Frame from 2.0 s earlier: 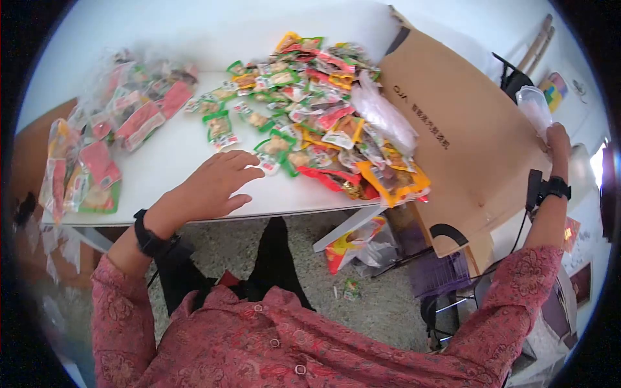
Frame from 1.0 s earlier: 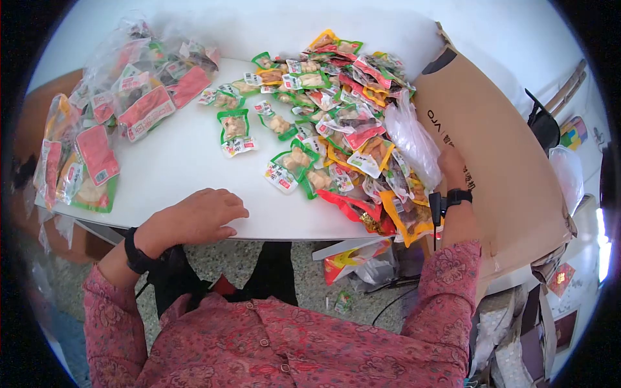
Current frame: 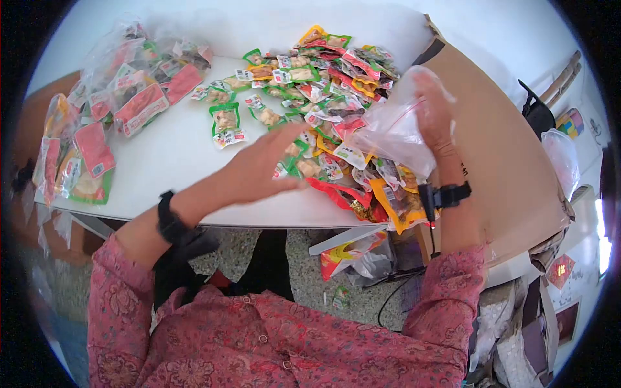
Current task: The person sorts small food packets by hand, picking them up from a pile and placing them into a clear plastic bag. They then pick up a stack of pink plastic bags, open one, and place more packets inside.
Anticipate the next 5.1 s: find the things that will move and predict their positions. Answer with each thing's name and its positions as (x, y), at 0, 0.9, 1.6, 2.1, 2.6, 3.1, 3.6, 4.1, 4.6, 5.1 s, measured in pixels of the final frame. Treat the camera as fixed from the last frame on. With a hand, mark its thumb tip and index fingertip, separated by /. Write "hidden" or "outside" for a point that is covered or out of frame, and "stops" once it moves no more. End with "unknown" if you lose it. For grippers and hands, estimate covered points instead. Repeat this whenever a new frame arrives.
stack of pinkish plastic bags: (403, 124) (426, 121) (407, 128) (411, 135) stops
clear zip plastic bag: hidden (328, 134) (211, 88) (192, 113) (184, 153) (198, 177) (210, 153) (214, 155) (216, 151) (217, 156)
left hand: (298, 185)/(307, 125) (303, 103)/(320, 107) (172, 73)/(193, 63) (159, 117)/(183, 98) (115, 121)/(122, 103) (221, 130)/(224, 123) (224, 115)/(224, 116) (223, 118)/(230, 101) (211, 108)/(226, 91) (223, 136)/(228, 129)
right hand: (420, 98)/(418, 89) (441, 124)/(449, 103) (417, 152)/(412, 136) (236, 152)/(225, 149) (240, 136)/(243, 140) (215, 140)/(209, 140) (235, 121)/(233, 124) (229, 122)/(230, 119) (232, 131)/(231, 124) (234, 131)/(234, 123)

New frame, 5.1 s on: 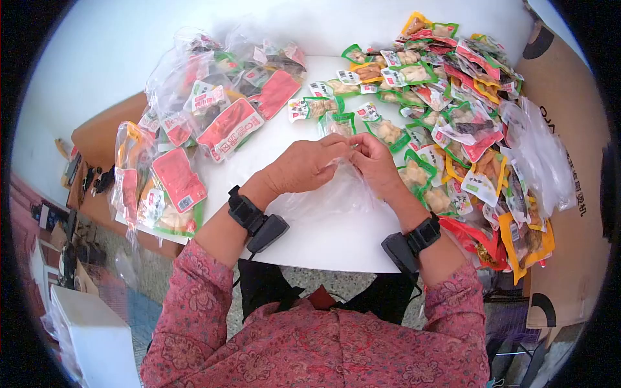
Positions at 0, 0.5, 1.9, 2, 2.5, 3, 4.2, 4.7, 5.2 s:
clear zip plastic bag: (330, 189) (307, 173) (308, 185) (306, 187) (321, 196) (315, 191) (302, 190) (302, 194) (304, 197)
small green-edged snack packet: (339, 126) (339, 126) (346, 150) (343, 159) (363, 134) (341, 155) (345, 165) (344, 170) (345, 173)
left hand: (336, 167)/(342, 158) (314, 136)/(305, 140) (321, 146)/(325, 136) (313, 124)/(325, 131) (338, 163)/(340, 164) (337, 141)/(341, 144) (335, 144)/(343, 145) (340, 152)/(343, 146) (342, 153)/(346, 147)
right hand: (348, 155)/(347, 144) (362, 146)/(357, 139) (372, 131)/(341, 140) (365, 137)/(337, 150) (376, 137)/(370, 126) (354, 146)/(351, 144) (358, 147)/(361, 155) (352, 148)/(361, 158) (356, 149)/(362, 160)

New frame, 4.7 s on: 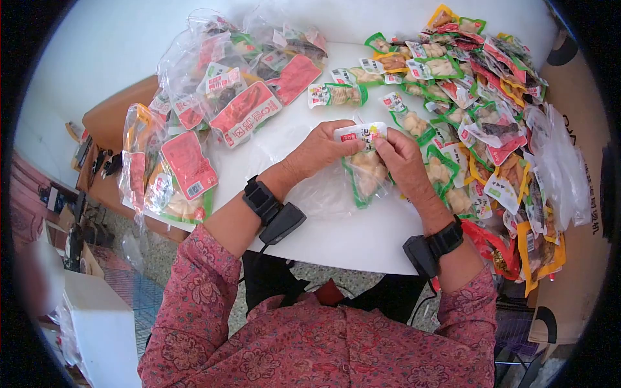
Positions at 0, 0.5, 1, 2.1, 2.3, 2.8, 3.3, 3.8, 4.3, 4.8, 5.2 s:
left hand: (364, 143)/(366, 137) (366, 145)/(369, 138) (358, 132)/(363, 135) (352, 127)/(360, 135) (351, 127)/(362, 137) (356, 133)/(366, 138) (353, 129)/(362, 134) stops
right hand: (377, 140)/(384, 152) (380, 142)/(386, 154) (370, 148)/(371, 146) (378, 145)/(379, 151) (377, 145)/(378, 153) (377, 136)/(371, 142) (387, 131)/(382, 143) stops

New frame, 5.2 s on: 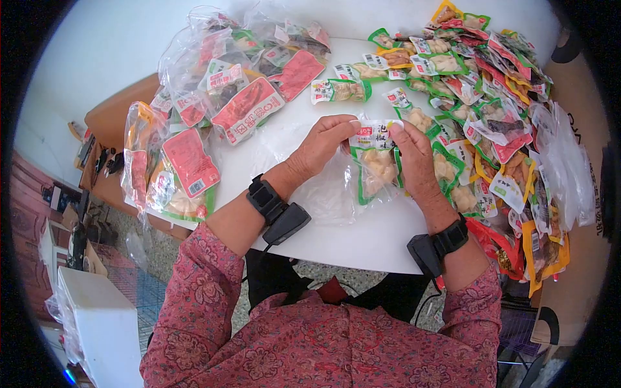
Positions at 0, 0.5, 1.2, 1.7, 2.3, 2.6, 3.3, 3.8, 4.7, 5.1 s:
clear zip plastic bag: (322, 189) (324, 188) (327, 189) (327, 189) (348, 187) (344, 182) (340, 177) (339, 184) stops
small green-edged snack packet: (375, 159) (376, 155) (378, 155) (380, 156) (404, 119) (386, 119) (385, 126) (387, 132) stops
left hand: (357, 124)/(364, 133) (360, 121)/(370, 133) (361, 122)/(369, 135) (362, 124)/(367, 140) (372, 143)/(378, 148) (359, 119)/(380, 139) (357, 132)/(360, 118) (363, 147)/(375, 140) stops
right hand: (395, 125)/(389, 139) (397, 123)/(387, 131) (398, 123)/(388, 131) (399, 123)/(388, 132) (432, 112)/(419, 107) (418, 113)/(406, 106) (412, 115)/(401, 114) (419, 114)/(407, 113) stops

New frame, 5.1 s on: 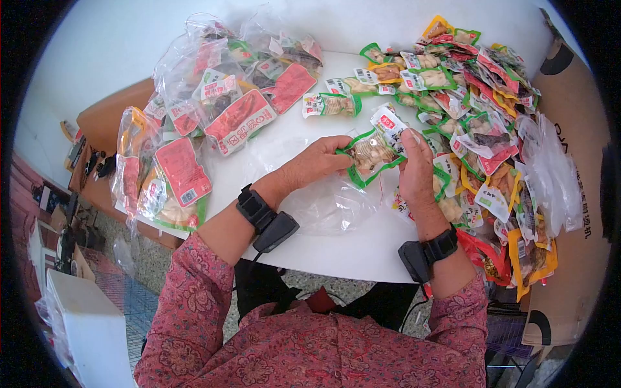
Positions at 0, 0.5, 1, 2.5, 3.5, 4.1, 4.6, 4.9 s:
clear zip plastic bag: (328, 199) (331, 192) (336, 202) (355, 219) (356, 221) (362, 221) (352, 232) (350, 232)
small green-edged snack packet: (376, 147) (382, 142) (382, 142) (358, 205) (354, 201) (359, 204) (359, 209) (360, 212)
larger green packet with white top: (351, 85) (351, 85) (351, 85) (351, 85) (343, 86) (345, 48) (362, 139) (359, 152)
left hand: (352, 162)/(363, 158) (344, 142)/(354, 134) (350, 155)/(343, 157) (368, 154)/(364, 158) (361, 141)/(360, 159) (358, 145)/(364, 150) (351, 124)/(365, 131) (355, 135)/(363, 134)
right hand: (408, 131)/(398, 128) (416, 127)/(403, 127) (406, 130)/(404, 117) (389, 144)/(385, 143) (357, 85)/(346, 74) (352, 52)/(354, 51) (375, 134)/(371, 131) (383, 124)/(376, 124)

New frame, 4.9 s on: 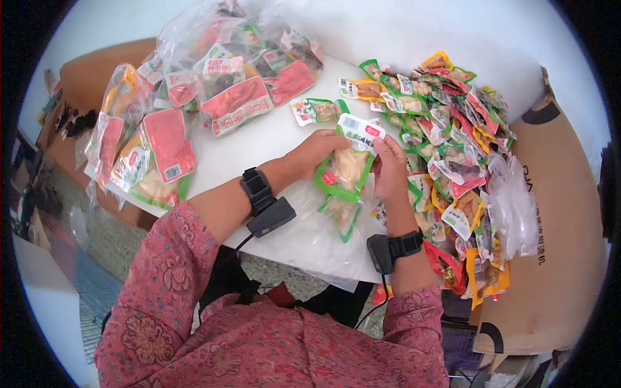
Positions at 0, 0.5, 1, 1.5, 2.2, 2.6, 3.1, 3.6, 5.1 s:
larger green packet with white top: (349, 158) (343, 162) (344, 163) (346, 162) (357, 162) (359, 162) (362, 164) (362, 163) (362, 150)
left hand: (351, 142)/(357, 143) (350, 147)/(356, 145) (353, 148)/(355, 147) (345, 137)/(349, 147) (349, 144)/(349, 157) (351, 145)/(350, 157) (352, 151)/(352, 158) (356, 146)/(353, 160) (357, 156)/(361, 151)
right hand: (378, 138)/(370, 136) (365, 147)/(360, 138) (362, 150)/(361, 139) (376, 144)/(366, 138) (384, 144)/(375, 136) (387, 142)/(377, 137) (391, 142)/(380, 136) (393, 141)/(382, 137) (387, 140)/(378, 136)

